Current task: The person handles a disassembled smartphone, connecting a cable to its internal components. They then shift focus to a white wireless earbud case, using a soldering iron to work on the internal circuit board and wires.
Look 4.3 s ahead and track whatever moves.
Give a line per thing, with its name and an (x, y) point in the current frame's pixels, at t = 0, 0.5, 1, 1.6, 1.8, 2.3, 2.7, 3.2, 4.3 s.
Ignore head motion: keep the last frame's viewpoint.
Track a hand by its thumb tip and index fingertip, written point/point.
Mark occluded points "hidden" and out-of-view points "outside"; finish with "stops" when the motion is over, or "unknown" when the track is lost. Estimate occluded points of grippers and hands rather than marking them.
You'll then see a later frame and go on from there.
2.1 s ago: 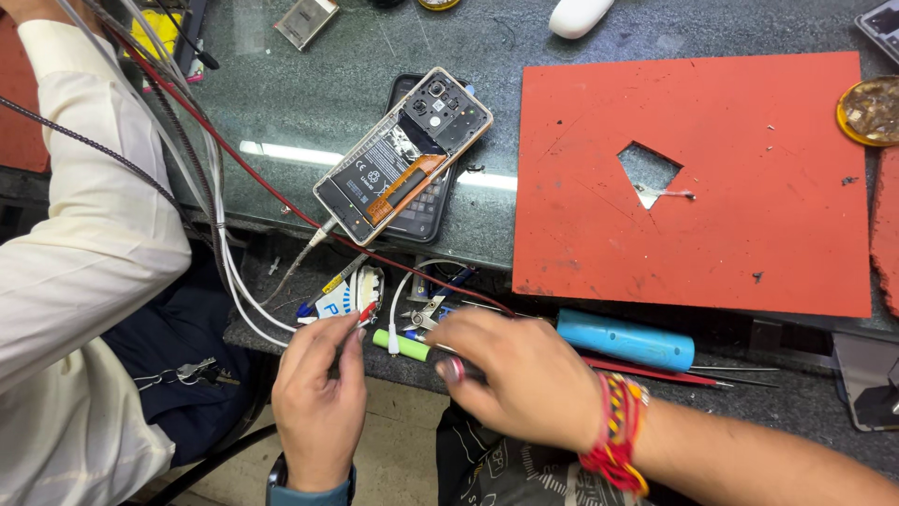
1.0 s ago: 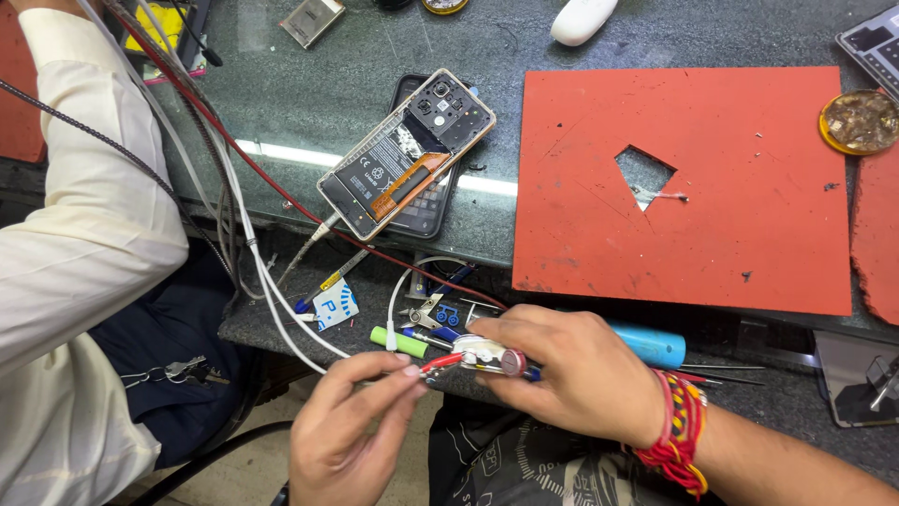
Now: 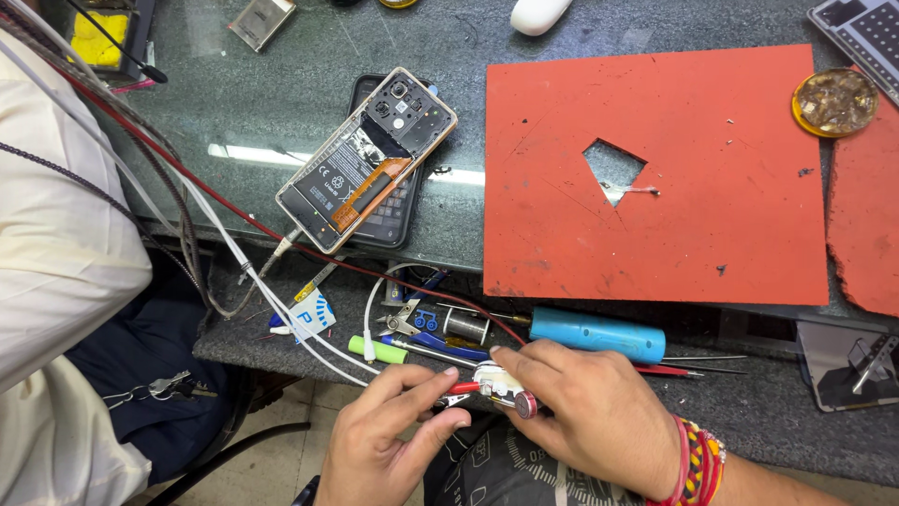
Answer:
white earbud case lid with inner tray: (497, 381) (502, 380) (505, 377) (505, 373) (505, 373) (502, 373) (502, 372) (500, 374) (730, 305)
precision screwdriver with pink cap: (525, 403) (530, 401) (532, 392) (534, 389) (533, 390) (532, 389) (533, 388) (532, 388) (835, 314)
white test cable with red clip: (464, 388) (469, 387) (476, 378) (474, 375) (473, 374) (471, 376) (469, 378) (465, 382) (443, 347)
left hand: (464, 420)/(454, 373) (468, 418)/(456, 375) (469, 410)/(467, 384) (462, 401)/(460, 379) (462, 401)/(459, 374) (465, 402)/(461, 381) (460, 401)/(459, 379) (463, 397)/(459, 366) (448, 374)/(436, 337)
right hand: (509, 410)/(497, 353) (513, 408)/(503, 355) (512, 400)/(504, 352) (511, 399)/(505, 350) (510, 399)/(504, 350) (512, 400)/(506, 351) (513, 400)/(506, 350) (512, 402)/(505, 352) (699, 330)/(700, 256)

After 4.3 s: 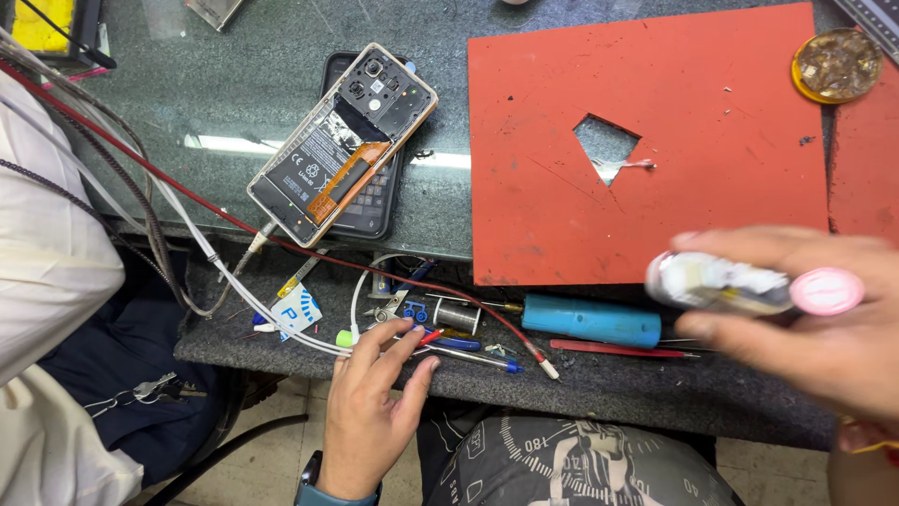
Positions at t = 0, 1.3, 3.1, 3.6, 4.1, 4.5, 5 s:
white earbud case lid with inner tray: (719, 284) (739, 207) stops
precision screwdriver with pink cap: (827, 292) hidden (775, 409) outside outside outside (891, 416)
white test cable with red clip: (428, 337) (354, 332) (355, 314) stops
left hand: (433, 367)/(419, 330) (360, 356)/(341, 330) (318, 332)/(300, 319) unknown
right hand: (688, 313)/(688, 235) (834, 369)/(868, 324) (760, 367)/(772, 354) (892, 435)/outside outside outside (881, 397)/outside

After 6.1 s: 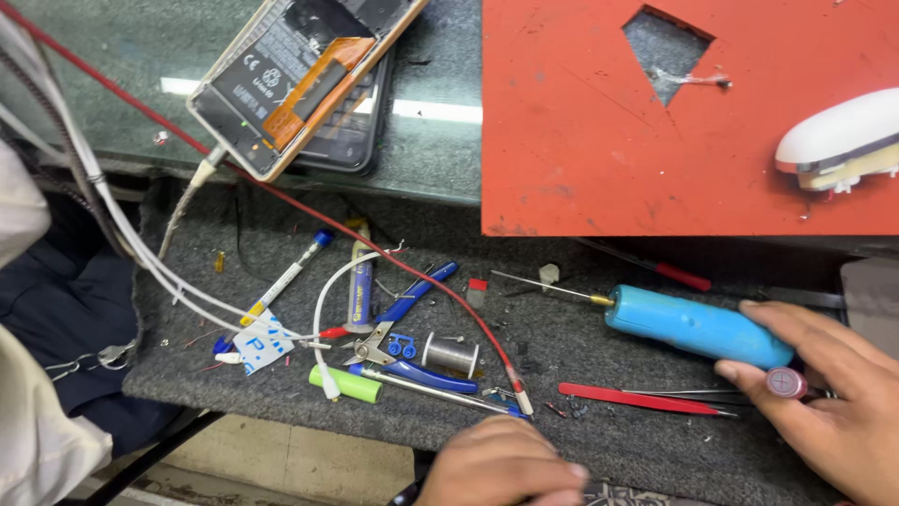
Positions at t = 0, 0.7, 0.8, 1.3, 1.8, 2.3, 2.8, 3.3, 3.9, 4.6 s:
small green circuit board: hidden hidden hidden outside outside outside outside (801, 112) (791, 161) (765, 142)
precision screwdriver with pink cap: (792, 384) (764, 371) (764, 369) (745, 366) (753, 358) (752, 361) (743, 369) (739, 370) stops
blue cordless soldering iron: (697, 327) (688, 319) (687, 318) (676, 315) (677, 309) (677, 314) (673, 320) (669, 324) stops
felt-lined tool drawer: (562, 358) (638, 324) stops
left hand: (575, 497)/(569, 474) (595, 23)/outside outside outside outside outside outside (758, 125)/(780, 94) (743, 205)/(769, 148) (730, 203)/(758, 170)
right hand: (723, 360)/(751, 306) (722, 360)/(741, 295) (720, 358)/(739, 295) (713, 354)/(727, 289) (726, 353)/(740, 285) (728, 355)/(740, 290) (720, 360)/(730, 293) (718, 363)/(728, 299) stops

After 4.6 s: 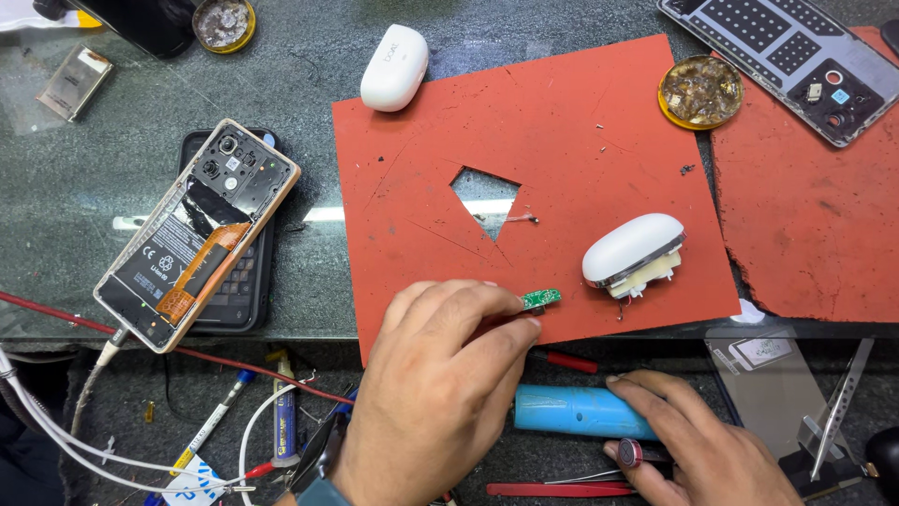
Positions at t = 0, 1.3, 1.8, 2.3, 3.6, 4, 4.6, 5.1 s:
small green circuit board: (538, 299) (555, 324) (559, 315) (554, 311) (552, 317) (552, 321) (534, 328) (508, 326)
precision screwdriver with pink cap: (638, 454) (636, 452) (636, 453) (634, 451) (631, 439) (646, 414) (730, 423) (461, 84)
blue cordless soldering iron: (586, 412) (578, 402) (578, 404) (577, 408) (582, 410) (567, 416) stops
left hand: (522, 351)/(529, 327) (516, 335)/(544, 301) (522, 336)/(543, 301) (523, 333)/(541, 295) (520, 329)/(536, 298) (516, 334)/(532, 303) (493, 342)/(506, 318) (466, 345)/(476, 322)
right hand: (617, 452)/(621, 387) (614, 448)/(617, 381) (614, 448)/(619, 382) (615, 450)/(618, 384) (615, 450)/(620, 384) (635, 433)/(640, 387) (710, 422)/(708, 379) (409, 127)/(435, 45)

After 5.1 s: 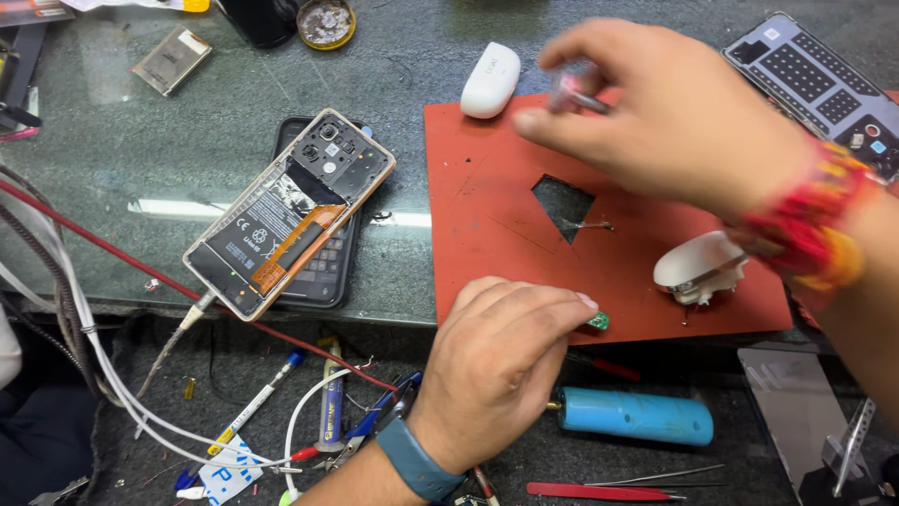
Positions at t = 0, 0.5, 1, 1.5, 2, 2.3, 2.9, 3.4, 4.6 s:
white earbud case lid with inner tray: (701, 267) (701, 267) (701, 267) (701, 267) (701, 267) (701, 267) (704, 270) (682, 402) (574, 398)
white earbud case outer shell: (490, 80) (501, 108) (590, 245) (596, 258) stops
small green circuit board: (597, 322) (601, 318) (599, 302) (593, 280) (594, 282) (595, 284) (588, 281) stops
precision screwdriver with pink cap: (579, 96) (514, 103) (645, 237) (685, 248) (863, 313) (869, 325) (786, 305) (789, 451) (681, 479)
left hand: (561, 333)/(583, 310) (566, 329)/(589, 306) (566, 318)/(586, 296) (568, 297)/(584, 271) (564, 296)/(581, 269) (565, 295)/(579, 266) (569, 315)/(586, 294) (637, 446)/(628, 380) (577, 438)/(552, 357)
right hand: (527, 127)/(554, 59) (490, 139)/(486, 88) (604, 275)/(590, 195) (639, 270)/(615, 201) (785, 312)/(794, 250) (791, 311)/(807, 263) (739, 292)/(735, 245) (733, 425)/(698, 359) (645, 467)/(637, 437)

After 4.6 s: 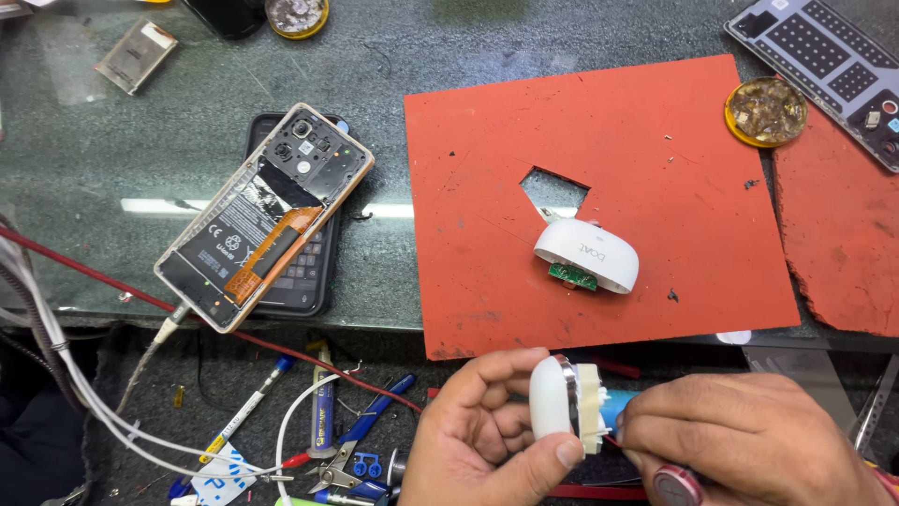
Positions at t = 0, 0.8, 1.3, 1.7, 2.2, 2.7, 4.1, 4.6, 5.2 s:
white earbud case lid with inner tray: (565, 403) (543, 391) (562, 396) (567, 372) (496, 307) (470, 301) (480, 294) stops
precision screwdriver with pink cap: (677, 486) (732, 421) (730, 233) (732, 241) (732, 241) (724, 327) (614, 357) (611, 343) (603, 346)
left hand: (569, 445)/(543, 358) (542, 425)/(519, 342) (563, 441)/(547, 346) (565, 428)/(545, 335) (500, 347)/(450, 281) (462, 327)/(424, 292) outside outside outside
right hand: (640, 473)/(631, 441) (682, 400)/(688, 380) (724, 254)/(729, 217) (692, 337)/(704, 303) (701, 387)/(701, 360) (718, 351)/(732, 320) (655, 371)/(651, 349) (652, 366)/(641, 341) (644, 371)/(640, 342)

